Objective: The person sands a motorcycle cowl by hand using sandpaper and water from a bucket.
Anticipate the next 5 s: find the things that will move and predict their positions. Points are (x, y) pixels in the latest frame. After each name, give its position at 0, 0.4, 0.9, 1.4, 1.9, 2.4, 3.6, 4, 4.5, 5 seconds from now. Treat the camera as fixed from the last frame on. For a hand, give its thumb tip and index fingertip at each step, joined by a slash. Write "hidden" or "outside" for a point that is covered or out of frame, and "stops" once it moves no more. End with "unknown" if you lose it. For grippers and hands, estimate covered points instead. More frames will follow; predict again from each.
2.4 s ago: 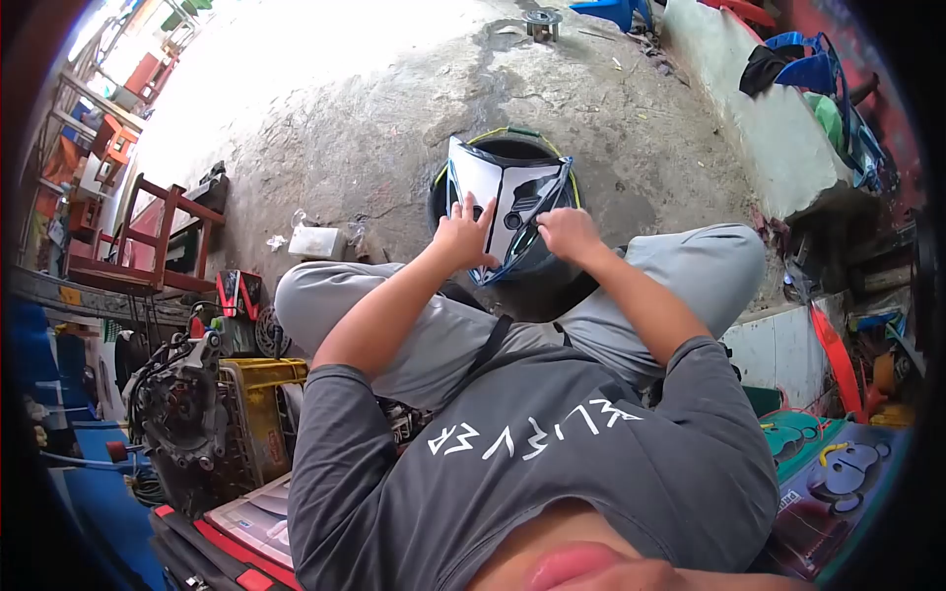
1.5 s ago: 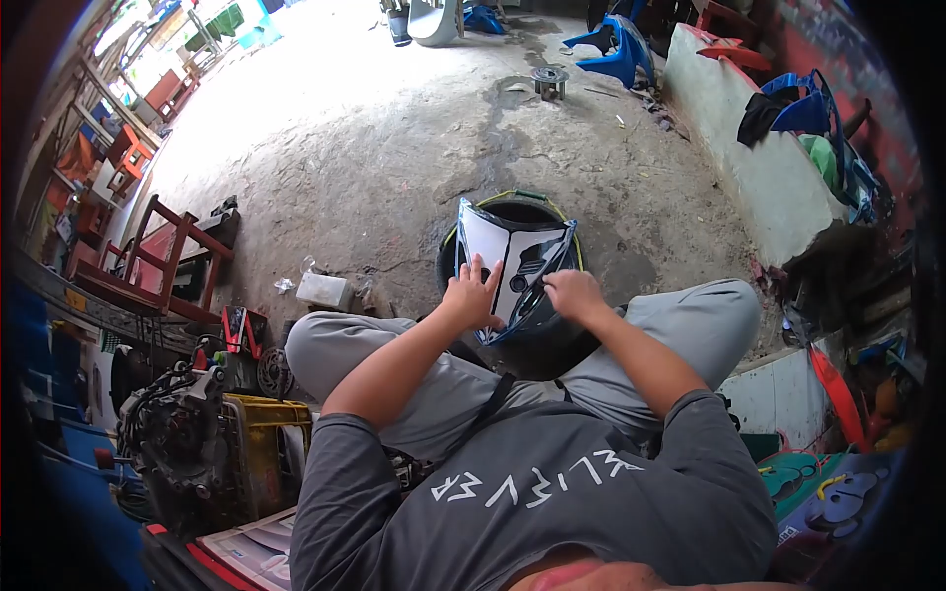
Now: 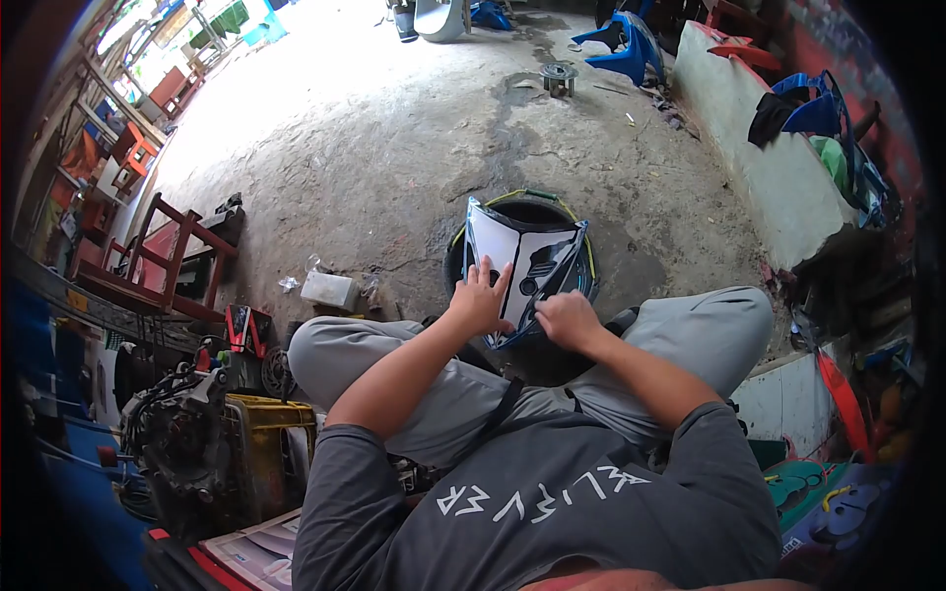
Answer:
small dark piece of sandpaper: (537, 307) (550, 289) (544, 296) (537, 305) (531, 316) (531, 316) (544, 295) (557, 282) (542, 297) (541, 298)
right hand: (537, 317)/(540, 311) (550, 297)/(552, 291) (546, 302)/(551, 299) (539, 310)/(544, 309) (536, 319)/(537, 315) (535, 325)/(539, 321) (544, 306)/(545, 302) (556, 288)/(557, 287) (545, 304)/(548, 298) (544, 307)/(544, 301)

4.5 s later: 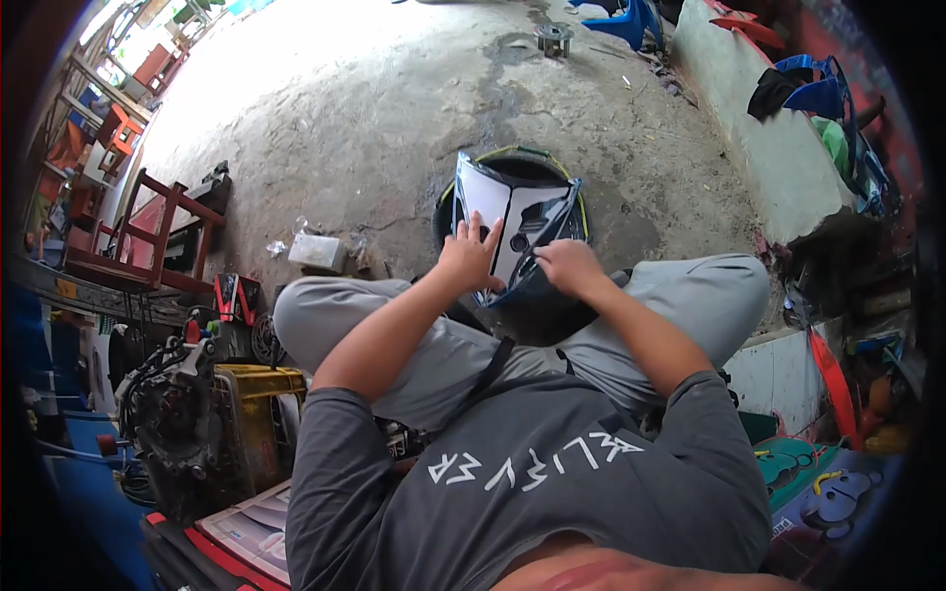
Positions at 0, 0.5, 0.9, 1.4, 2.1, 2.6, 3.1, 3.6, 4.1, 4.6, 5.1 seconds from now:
small dark piece of sandpaper: (534, 254) (533, 256) (541, 247) (533, 260) (547, 239) (551, 238) (537, 252) (524, 271) (529, 260) (546, 240) (546, 238)
right hand: (537, 262)/(540, 256) (536, 264)/(536, 258) (541, 253)/(545, 250) (534, 268)/(544, 269) (551, 242)/(550, 239) (552, 246)/(551, 240) (540, 262)/(539, 255) (527, 280)/(534, 277) (535, 267)/(532, 263) (548, 248)/(547, 246) (551, 242)/(549, 244)

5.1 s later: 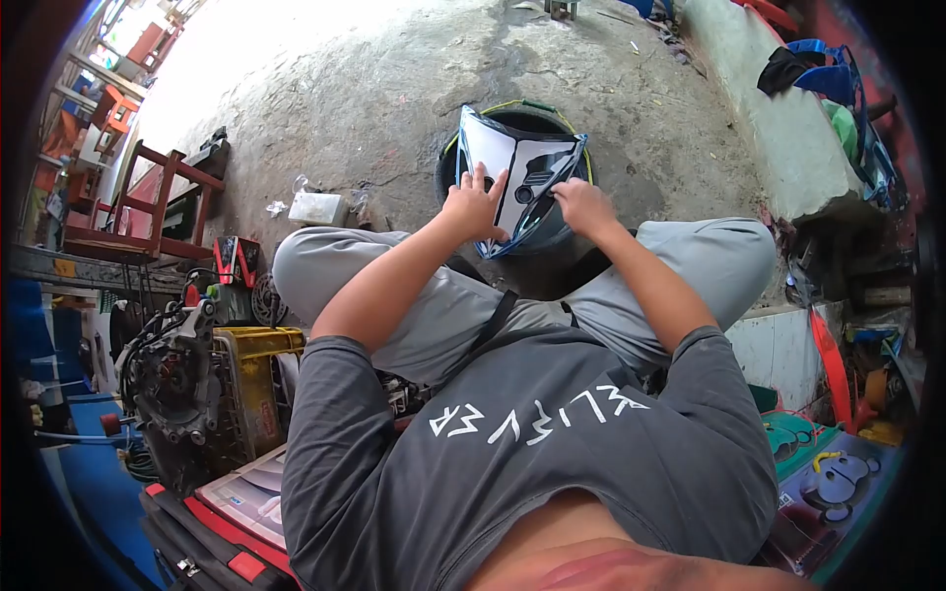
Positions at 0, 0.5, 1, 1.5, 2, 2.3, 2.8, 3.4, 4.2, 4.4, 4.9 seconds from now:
small dark piece of sandpaper: (551, 191) (541, 200) (535, 209) (528, 219) (525, 222) (537, 208) (525, 223) (529, 217) (524, 225) (554, 189) (535, 208)
right hand: (556, 194)/(554, 197) (545, 206)/(542, 204) (540, 215)/(539, 212) (533, 222)/(532, 219) (534, 225)/(532, 221) (540, 215)/(541, 211) (532, 229)/(531, 226) (539, 219)/(535, 215) (532, 233)/(529, 229) (556, 196)/(553, 194) (541, 213)/(540, 213)

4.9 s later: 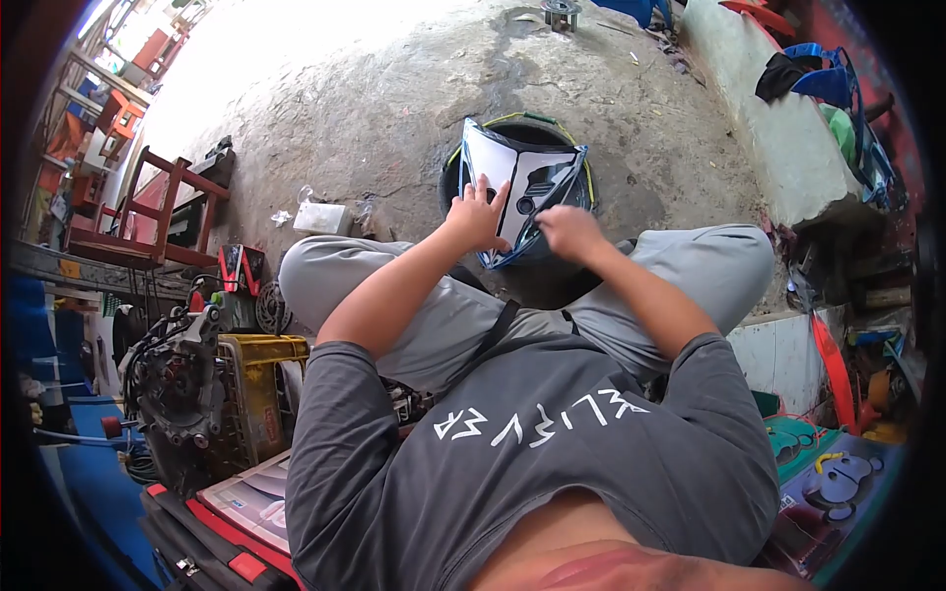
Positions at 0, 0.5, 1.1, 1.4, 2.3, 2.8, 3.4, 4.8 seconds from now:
small dark piece of sandpaper: (537, 219) (531, 226) (527, 232) (529, 228) (546, 209) (543, 192) (524, 173) (514, 162)
right hand: (542, 224)/(541, 224) (541, 228)/(539, 231) (540, 230)/(537, 228) (536, 232)/(534, 232) (550, 213)/(549, 214) (549, 199)/(543, 191) (529, 180)/(524, 173) (517, 173)/(515, 163)

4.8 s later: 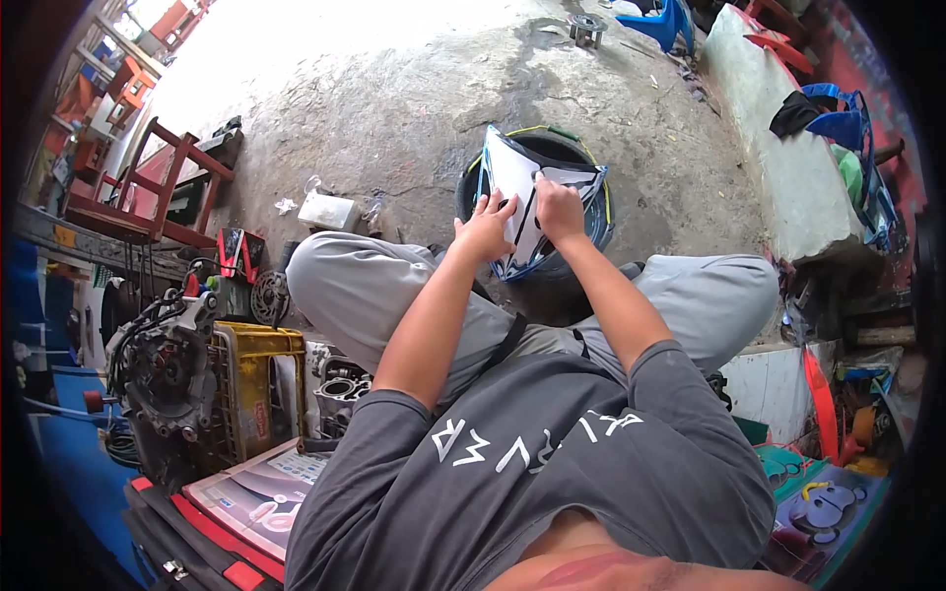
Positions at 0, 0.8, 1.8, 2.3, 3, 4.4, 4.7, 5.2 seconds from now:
small dark piece of sandpaper: (537, 176) (542, 184) (542, 185) (537, 203) (543, 198) (543, 174) (542, 186) (538, 175)
left hand: (508, 254)/(516, 196) (511, 255)/(515, 195) (510, 257)/(515, 193) (509, 273)/(516, 192) stops
right hand: (539, 188)/(537, 177) (548, 196)/(544, 182) (542, 201)/(540, 183) (539, 215)/(538, 208) (544, 210)/(543, 194) (539, 176)/(591, 152) (536, 188)/(587, 166) (534, 176)/(582, 154)

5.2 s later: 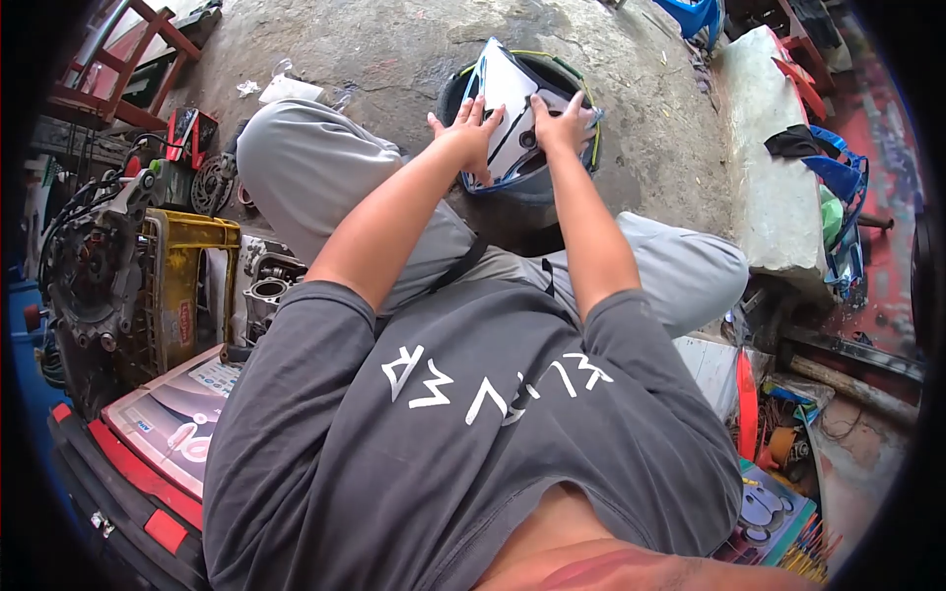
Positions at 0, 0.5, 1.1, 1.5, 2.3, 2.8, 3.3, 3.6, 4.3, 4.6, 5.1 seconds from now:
small dark piece of sandpaper: (534, 99) (540, 94) (526, 114) (540, 96) (566, 112) (523, 107) (543, 106) (535, 111) (529, 116) (541, 110) (595, 95)
right hand: (530, 98)/(585, 93) (536, 93)/(592, 88) (520, 114)/(574, 99) (533, 97)/(584, 82) (565, 115)/(563, 103) (528, 133)/(523, 111) (552, 125)/(548, 107) (543, 133)/(537, 114) (529, 142)/(525, 133) (540, 134)/(533, 118) (590, 106)/(589, 93)

